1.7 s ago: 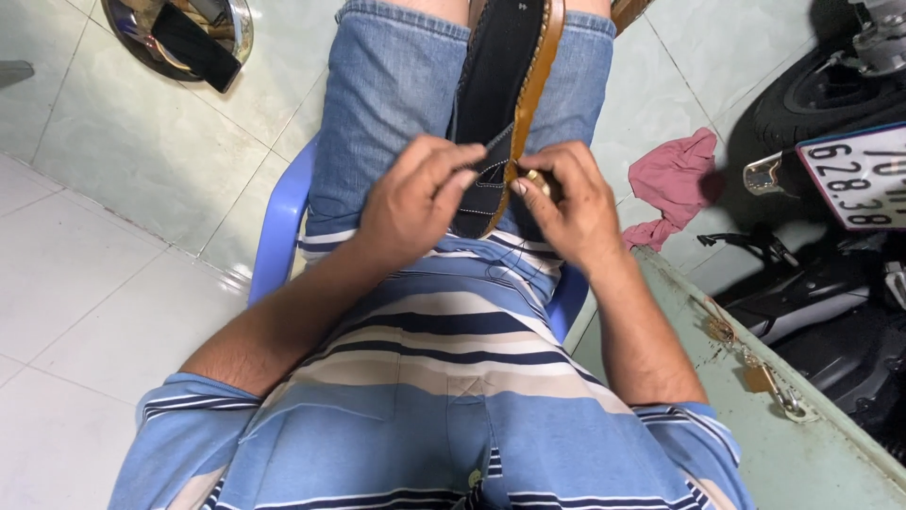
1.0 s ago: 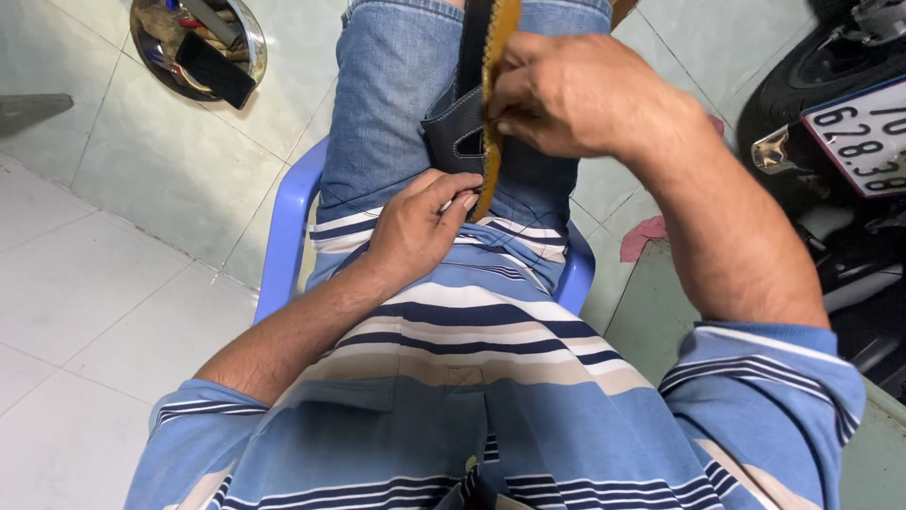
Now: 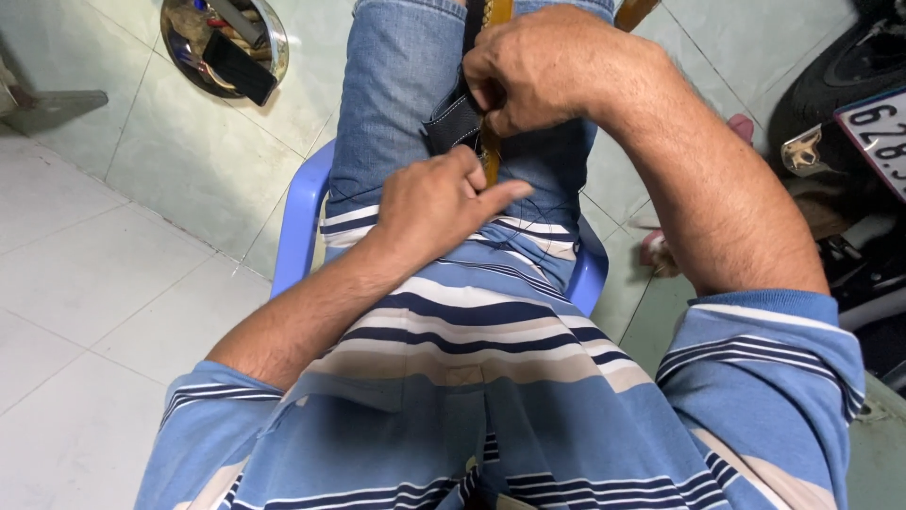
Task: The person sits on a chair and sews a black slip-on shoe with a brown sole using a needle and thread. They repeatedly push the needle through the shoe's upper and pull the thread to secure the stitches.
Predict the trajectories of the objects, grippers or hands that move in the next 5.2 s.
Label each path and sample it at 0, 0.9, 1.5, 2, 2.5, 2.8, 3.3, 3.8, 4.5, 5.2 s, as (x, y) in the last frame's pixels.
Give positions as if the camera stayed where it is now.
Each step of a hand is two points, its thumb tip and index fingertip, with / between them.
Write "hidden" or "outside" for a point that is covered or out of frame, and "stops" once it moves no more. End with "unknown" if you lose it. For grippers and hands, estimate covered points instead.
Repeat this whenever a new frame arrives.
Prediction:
left hand: (524, 190)/(475, 188) (421, 179)/(421, 183) (451, 154)/(463, 140) (459, 147)/(437, 139) (459, 143)/(437, 138) (455, 144)/(436, 140) (462, 145)/(441, 147) (453, 147)/(445, 144) (460, 154)/(442, 156) (464, 150)/(443, 154)
right hand: (499, 121)/(494, 106) (502, 109)/(497, 96) (490, 106)/(500, 100) (479, 108)/(493, 100) (483, 103)/(489, 97) (496, 110)/(502, 95) (485, 101)/(484, 89) (478, 112)/(484, 102) (488, 119)/(494, 98) (492, 114)/(497, 93)

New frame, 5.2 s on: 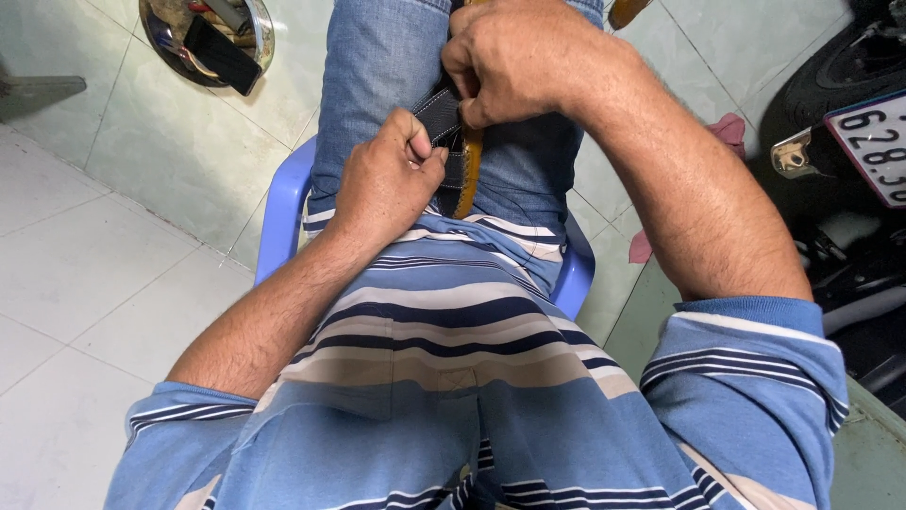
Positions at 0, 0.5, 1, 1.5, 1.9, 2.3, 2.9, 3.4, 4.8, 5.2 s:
wooden-handled sewing awl: hidden hidden hidden hidden hidden hidden (557, 160) (560, 134) (544, 91) (548, 121)
dark sewing thread: hidden hidden hidden hidden hidden hidden (487, 115) (500, 119) (490, 91) (494, 113)
left hand: (444, 151)/(422, 155) (445, 151)/(425, 154) (448, 139)/(426, 134) (438, 159)/(418, 160) (437, 157)/(414, 157) (437, 150)/(423, 147) (428, 153)/(412, 121) (472, 113)/(456, 83) (486, 104)/(483, 91) (437, 161)/(449, 136)
right hand: (473, 114)/(478, 93) (466, 116)/(462, 95) (458, 115)/(457, 93) (468, 112)/(469, 99) (478, 135)/(480, 127) (506, 165)/(479, 121) (516, 193)/(535, 91) (519, 127)/(521, 126) (499, 85)/(505, 87) (520, 119)/(518, 124)

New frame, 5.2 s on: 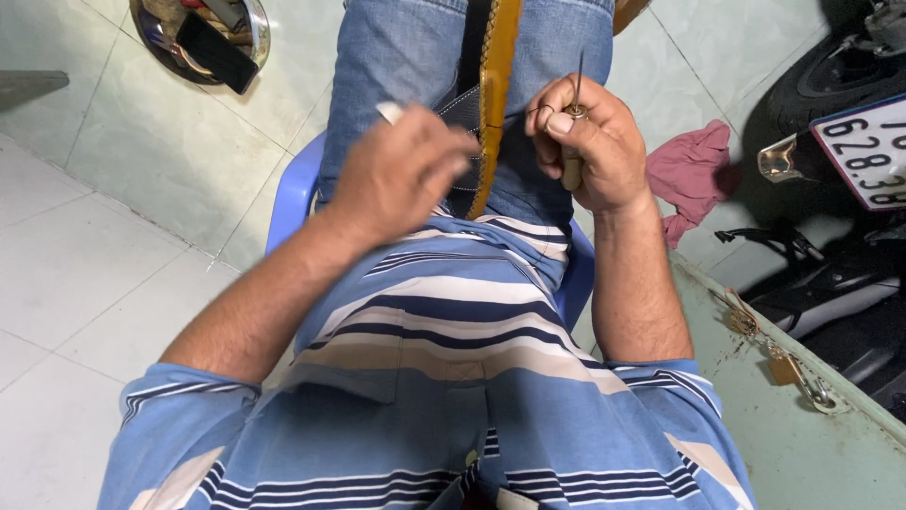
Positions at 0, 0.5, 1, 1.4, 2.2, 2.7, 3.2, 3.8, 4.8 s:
wooden-handled sewing awl: (575, 122) (575, 132) (547, 149) (496, 181) (584, 154) (530, 105) (559, 112) (557, 124) (629, 129)
dark sewing thread: (521, 113) (519, 115) hidden hidden (521, 142) (493, 110) (505, 120) (479, 135) (267, 184)
left hand: (460, 161)/(472, 136) (448, 187)/(452, 185) (406, 188)/(404, 150) (429, 220)/(435, 204) (439, 181)/(431, 165) (439, 194)/(441, 189) (402, 226)/(429, 234) (447, 168)/(452, 147) (215, 141)/(238, 154)
right hand: (547, 119)/(544, 124) (553, 113)/(544, 113) (515, 157)/(498, 135) (463, 188)/(445, 170) (560, 138)/(562, 101) (493, 104)/(503, 104) (518, 105)/(524, 106) (509, 126)/(509, 121) (584, 109)/(592, 92)

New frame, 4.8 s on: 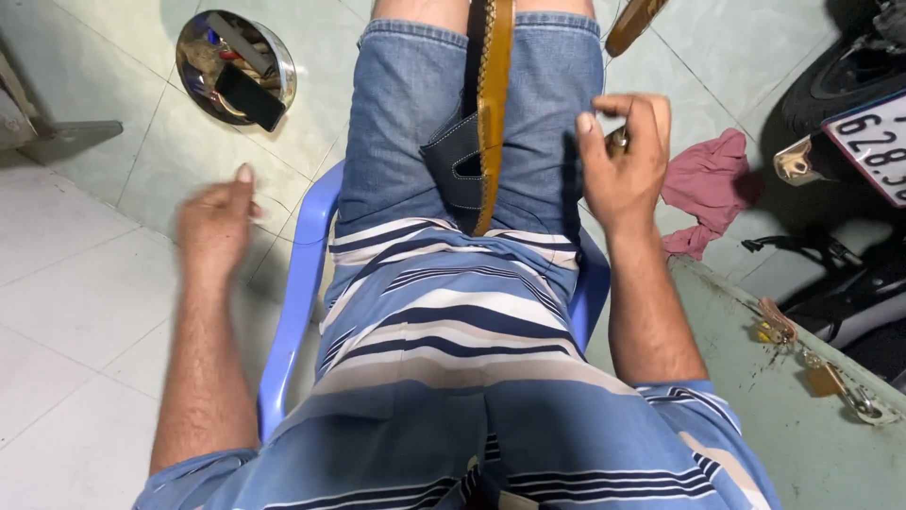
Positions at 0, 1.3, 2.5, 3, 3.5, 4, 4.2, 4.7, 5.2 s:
black slip-on shoe with brown sole: (483, 108) (491, 91) (491, 95) (485, 108) stops
wooden-handled sewing awl: (617, 139) (524, 196) (528, 194) (548, 203) hidden hidden hidden hidden (494, 159)
left hand: (246, 170)/(265, 181) (479, 145)/(480, 122) (396, 109)/(398, 93) (127, 120)/(78, 51) (475, 172)/(455, 137) (474, 164)/(453, 140) (477, 165)/(457, 146) (481, 169)/(483, 162) (390, 179)/(397, 167)
right hand: (574, 123)/(580, 108) (483, 198)/(519, 179) (486, 197)/(520, 181) (517, 224)/(522, 185) (524, 163)/(499, 139) (530, 152)/(496, 136) (521, 168)/(496, 138) (514, 161)/(514, 154) (496, 170)/(496, 148)

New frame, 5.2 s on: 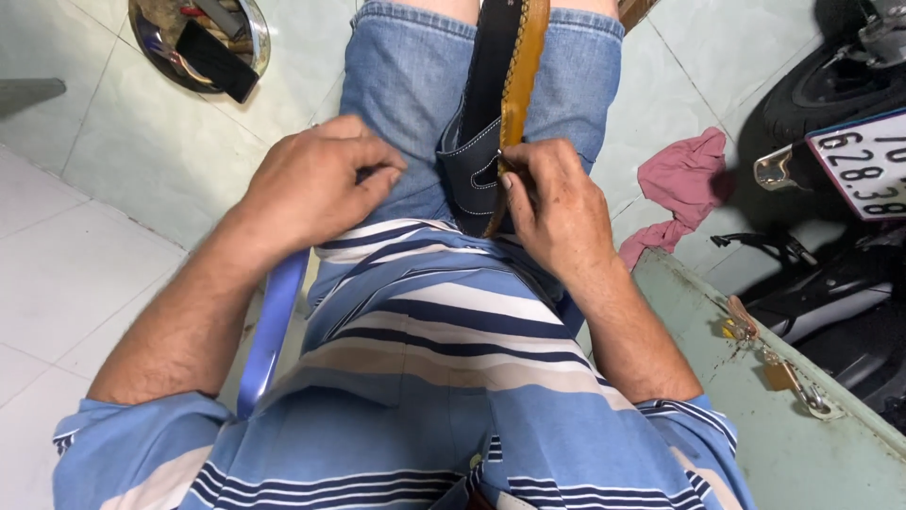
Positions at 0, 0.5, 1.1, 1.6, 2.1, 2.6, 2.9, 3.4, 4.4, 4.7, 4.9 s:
wooden-handled sewing awl: (504, 164) (509, 161) hidden hidden (594, 153) hidden hidden hidden (561, 158) (555, 166) (577, 227)
dark sewing thread: hidden hidden hidden hidden (518, 159) (513, 153) (578, 138) (518, 151) (504, 143) (502, 151) hidden
left hand: (393, 181)/(399, 167) (469, 114)/(485, 109) (466, 144)/(510, 134) (520, 170)/(523, 155) (494, 179)/(493, 172) (492, 188)/(491, 178) (478, 188)/(477, 182) (423, 152)/(442, 116) (469, 122)/(484, 87) (458, 116)/(474, 88) (269, 29)/(283, 54)
right hand: (505, 176)/(506, 152) (511, 173)/(512, 145) (522, 195)/(504, 150) (593, 190)/(547, 145) (544, 145)/(546, 153) (530, 144)/(538, 141) (671, 147)/(667, 127) (549, 166)/(555, 133) (520, 149)/(519, 143) (518, 164)/(520, 159) (550, 232)/(542, 204)

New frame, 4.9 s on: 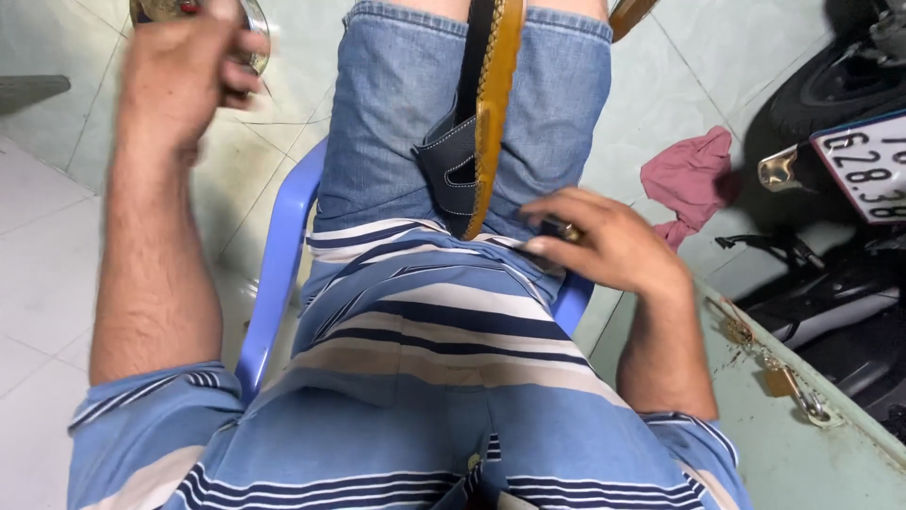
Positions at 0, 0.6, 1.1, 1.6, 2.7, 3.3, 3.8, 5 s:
black slip-on shoe with brown sole: (481, 111) (480, 102) (488, 103) (482, 92) (492, 107) (495, 107) (491, 106) (491, 113)
wooden-handled sewing awl: (563, 229) hidden hidden hidden hidden hidden hidden (525, 178)
left hand: (252, 25)/(268, 51) (478, 187)/(462, 102) (486, 186)/(472, 166) (492, 203)/(497, 174) (415, 178)/(432, 169) (482, 123)/(494, 115) (474, 146)/(516, 135) (475, 185)/(481, 176)
right hand: (536, 234)/(529, 206) (524, 161)/(494, 137) (524, 165)/(501, 141) (519, 164)/(501, 151) (522, 168)/(515, 154) (517, 169)/(512, 149) (522, 181)/(512, 141) (509, 183)/(516, 177)

